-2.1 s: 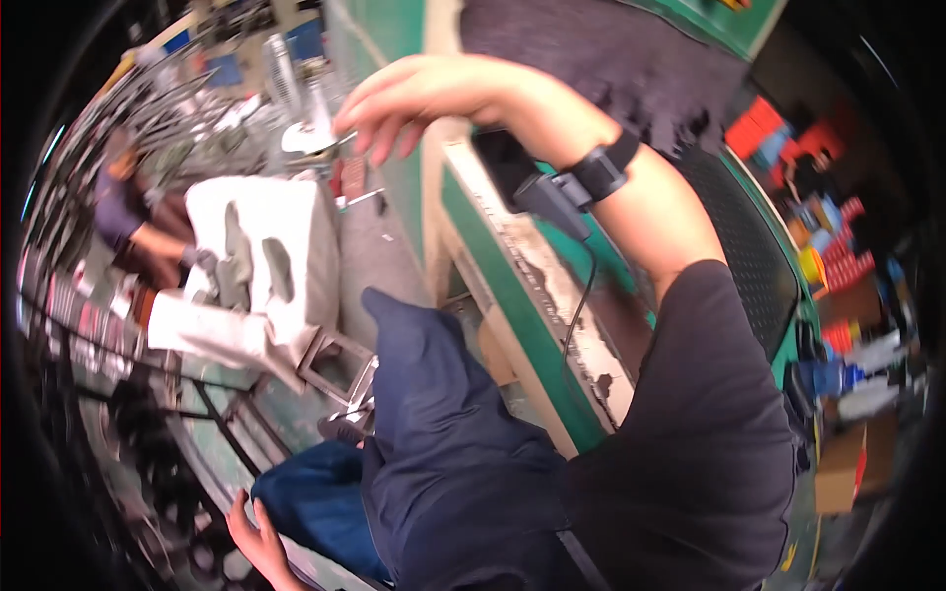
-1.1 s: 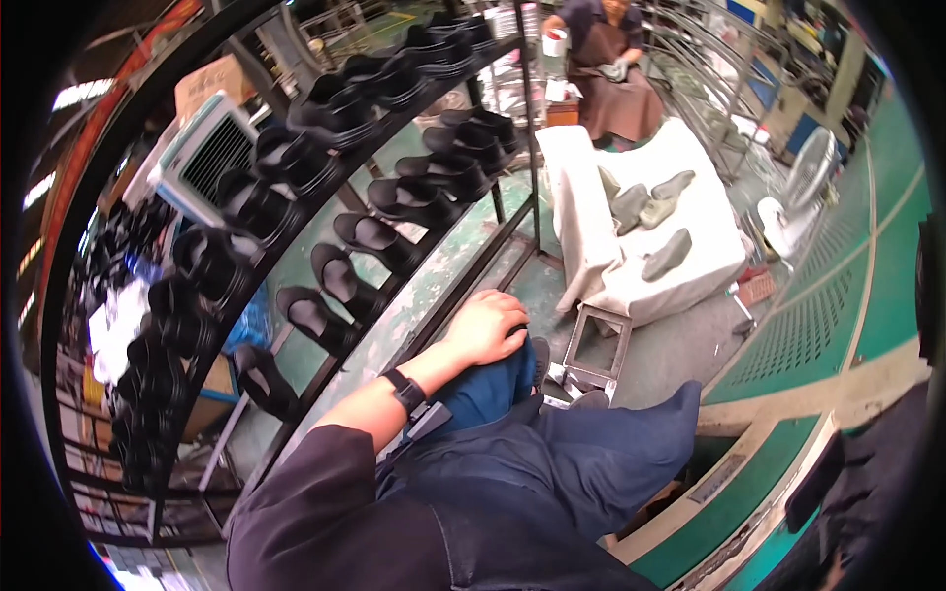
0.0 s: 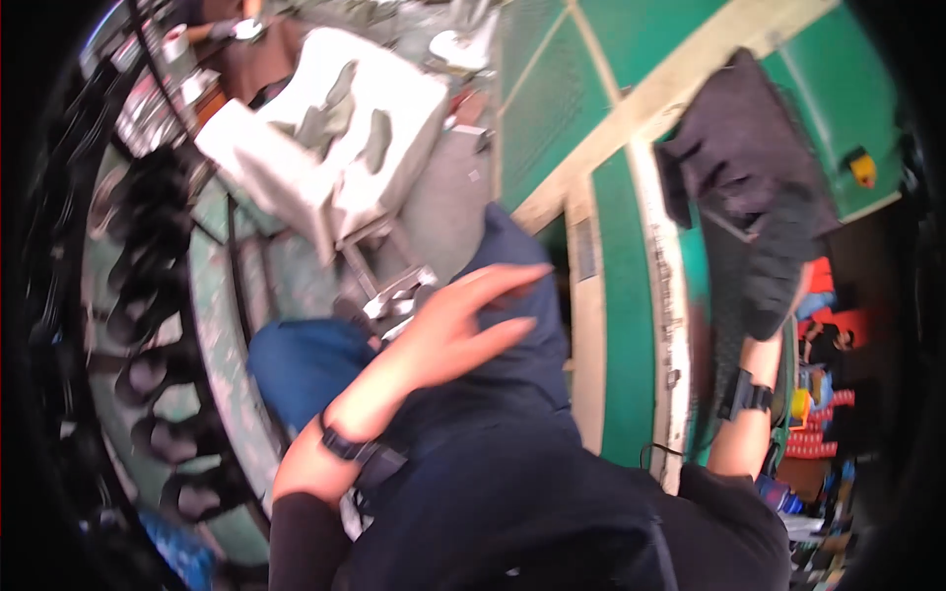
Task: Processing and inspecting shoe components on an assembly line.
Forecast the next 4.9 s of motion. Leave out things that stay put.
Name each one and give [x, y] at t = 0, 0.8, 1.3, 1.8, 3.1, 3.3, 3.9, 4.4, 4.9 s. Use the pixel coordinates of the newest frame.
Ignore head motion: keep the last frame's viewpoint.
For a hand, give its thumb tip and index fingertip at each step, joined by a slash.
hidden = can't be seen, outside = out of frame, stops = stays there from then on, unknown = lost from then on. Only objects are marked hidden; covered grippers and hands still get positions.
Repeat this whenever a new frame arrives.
black slip-on shoe: [778, 263] [416, 349] [419, 352] [407, 361] [426, 341] [423, 359] [309, 318] [274, 414] [319, 415]
gray-green shoe last: hidden hidden hidden hidden hidden hidden [418, 285] [326, 94] [314, 130]
left hand: [523, 328]/[536, 266] [380, 365]/[395, 342] [393, 286]/[407, 287] [367, 261]/[388, 262] [397, 350]/[421, 336] [403, 370]/[430, 357] [335, 429]/[344, 356] [325, 497]/[264, 422] [374, 445]/[335, 424]
right hand: [789, 256]/[775, 233] [431, 255]/[421, 258] [421, 255]/[412, 265] [391, 269]/[380, 280] [399, 215]/[382, 240] [393, 225]/[376, 254] [456, 274]/[408, 302] [346, 200]/[328, 225] [317, 362]/[295, 386]

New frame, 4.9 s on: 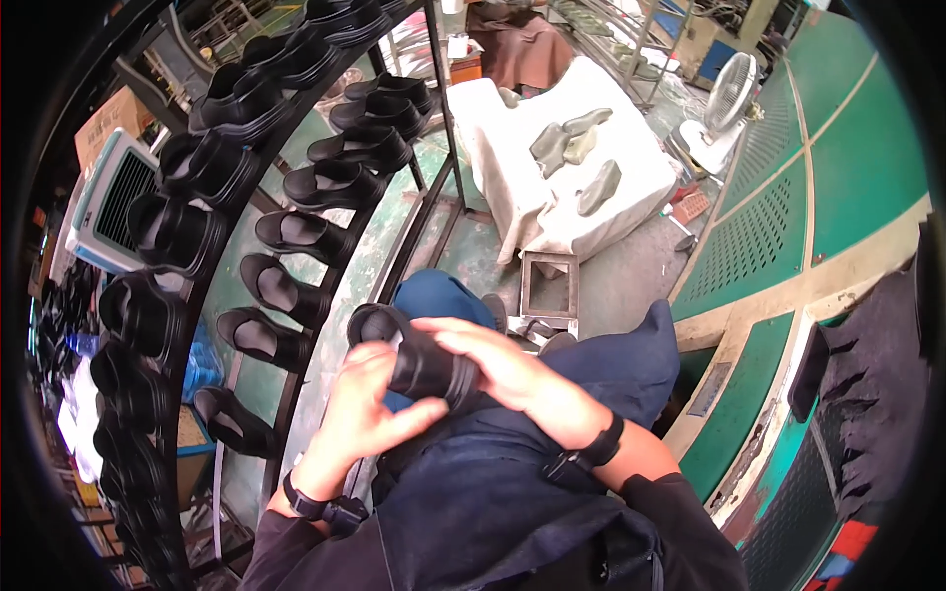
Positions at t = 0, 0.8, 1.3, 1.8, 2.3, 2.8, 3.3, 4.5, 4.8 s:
black slip-on shoe: [414, 359] [242, 376] hidden hidden hidden [251, 378] stops
black slip-on shoe: hidden hidden hidden hidden hidden hidden hidden [621, 400] [528, 368]
left hand: [438, 409]/[423, 372] [283, 397]/[266, 386] [420, 269]/[423, 254] [425, 263]/[429, 252] [446, 275]/[450, 267] [476, 285]/[479, 275] [477, 288]/[475, 280] [602, 397]/[630, 360] [506, 337]/[533, 346]
right hand: [448, 320]/[415, 326] [494, 295]/[469, 300] [644, 221]/[617, 231] [872, 450]/[868, 439] [835, 484]/[832, 490] [859, 461]/[854, 459] [840, 408]/[843, 403] [746, 350]/[730, 328] [596, 310]/[587, 307]

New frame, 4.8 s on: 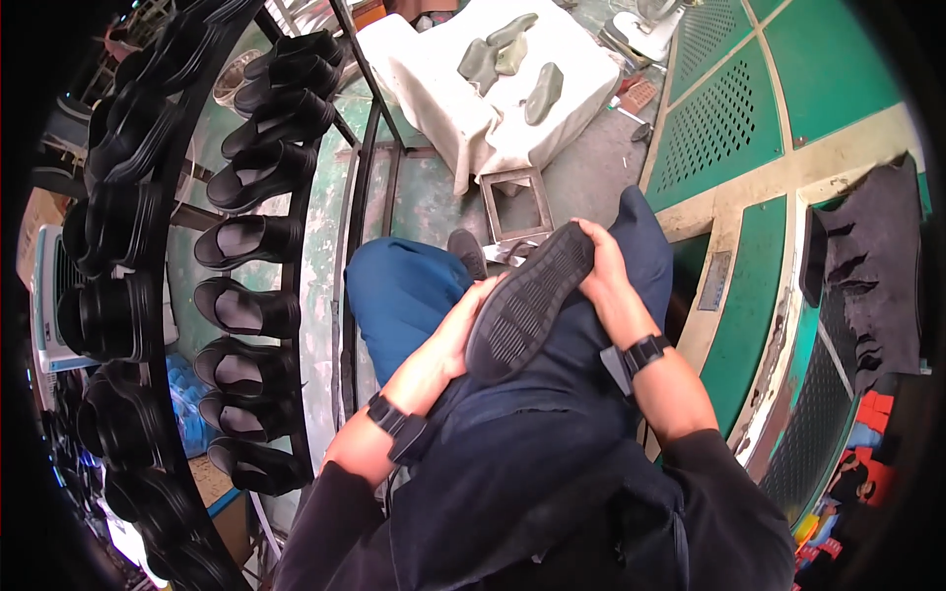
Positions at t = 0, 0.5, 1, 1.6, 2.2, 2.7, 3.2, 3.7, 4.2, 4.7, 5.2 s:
black slip-on shoe: [529, 303] [526, 315] [519, 318] [501, 334] [508, 322] [531, 315] [534, 283] [373, 304] [447, 304] [375, 416] [261, 509]
gray-green shoe last: hidden hidden hidden hidden hidden hidden hidden [517, 15] [458, 50] stops
left hand: [500, 279]/[531, 280] [526, 236]/[530, 237] [519, 228]/[528, 235] [516, 226]/[525, 239] [515, 216]/[534, 219] [519, 317]/[543, 314] [493, 364]/[503, 295] [361, 390]/[391, 311] [442, 389]/[378, 305] [357, 425]/[364, 420] [301, 512]/[285, 512]
right hand: [582, 223]/[571, 222] [573, 218]/[560, 226] [561, 226]/[541, 234] [526, 243]/[513, 250] [548, 220]/[525, 234] [551, 180]/[527, 204] [562, 223]/[540, 230] [567, 59]/[527, 57] [529, 210]/[439, 285] [472, 305]/[444, 309] [528, 218]/[501, 220]

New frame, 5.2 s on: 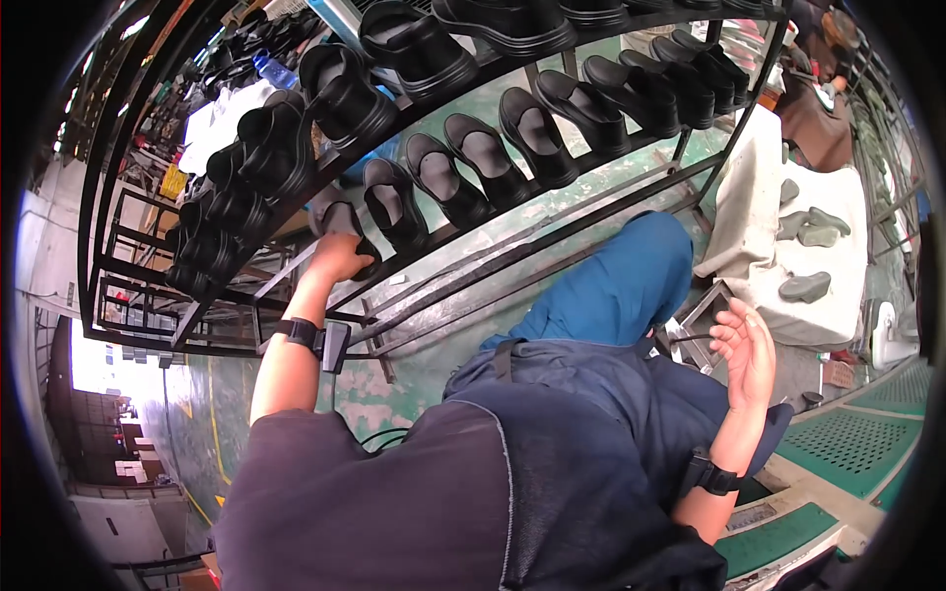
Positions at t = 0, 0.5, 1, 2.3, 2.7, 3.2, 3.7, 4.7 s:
black slip-on shoe: [340, 229] [362, 221] stops
gray-green shoe last: [804, 287] [804, 287] [804, 287] [804, 287] [804, 287] [789, 239] [793, 229] [793, 229]
T-shaped metal rake: [683, 338] [686, 335] [705, 338] [821, 335] [808, 335] [834, 245] [791, 279] [748, 307]
left hand: [370, 263]/[358, 249] [496, 189]/[511, 181] [671, 233]/[679, 230] [679, 250]/[690, 248] [678, 250]/[689, 248] [679, 252]/[691, 249] [676, 251]/[686, 250] [676, 248]/[683, 245]
right hand: [752, 316]/[735, 301] [719, 306]/[717, 310] [743, 361]/[745, 364] [841, 355]/[838, 355] [828, 330]/[822, 336] [852, 285]/[851, 287] [813, 325]/[812, 320] [770, 324]/[768, 330]

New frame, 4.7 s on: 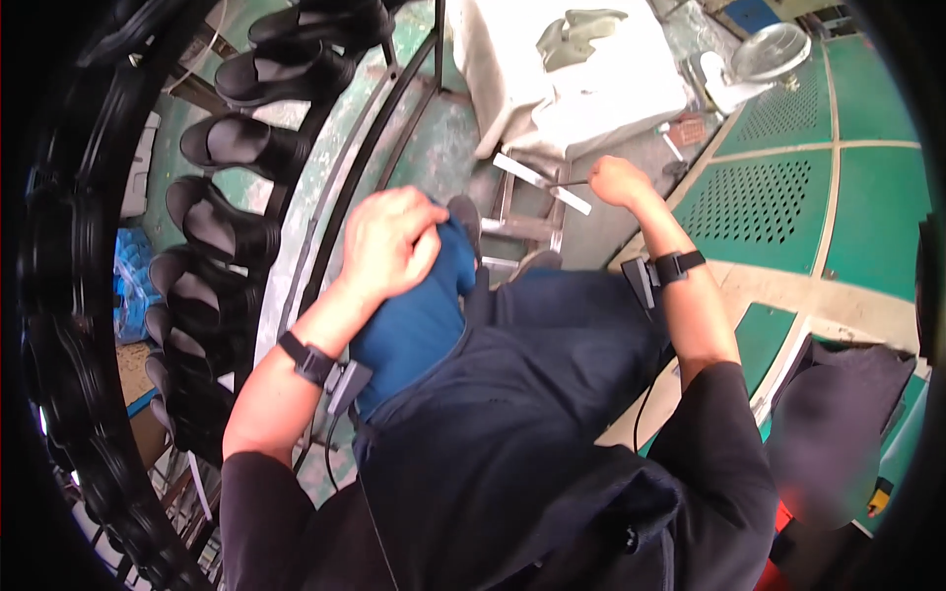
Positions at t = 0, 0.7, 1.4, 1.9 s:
T-shaped metal rake: [559, 185] [520, 257] [518, 272] [518, 272]
left hand: [430, 229]/[436, 219] [460, 240]/[462, 225] [444, 231]/[442, 218] [415, 221]/[423, 208]
right hand: [595, 179]/[595, 181] [548, 234]/[554, 237] [693, 158]/[674, 136] [875, 391]/[874, 371]

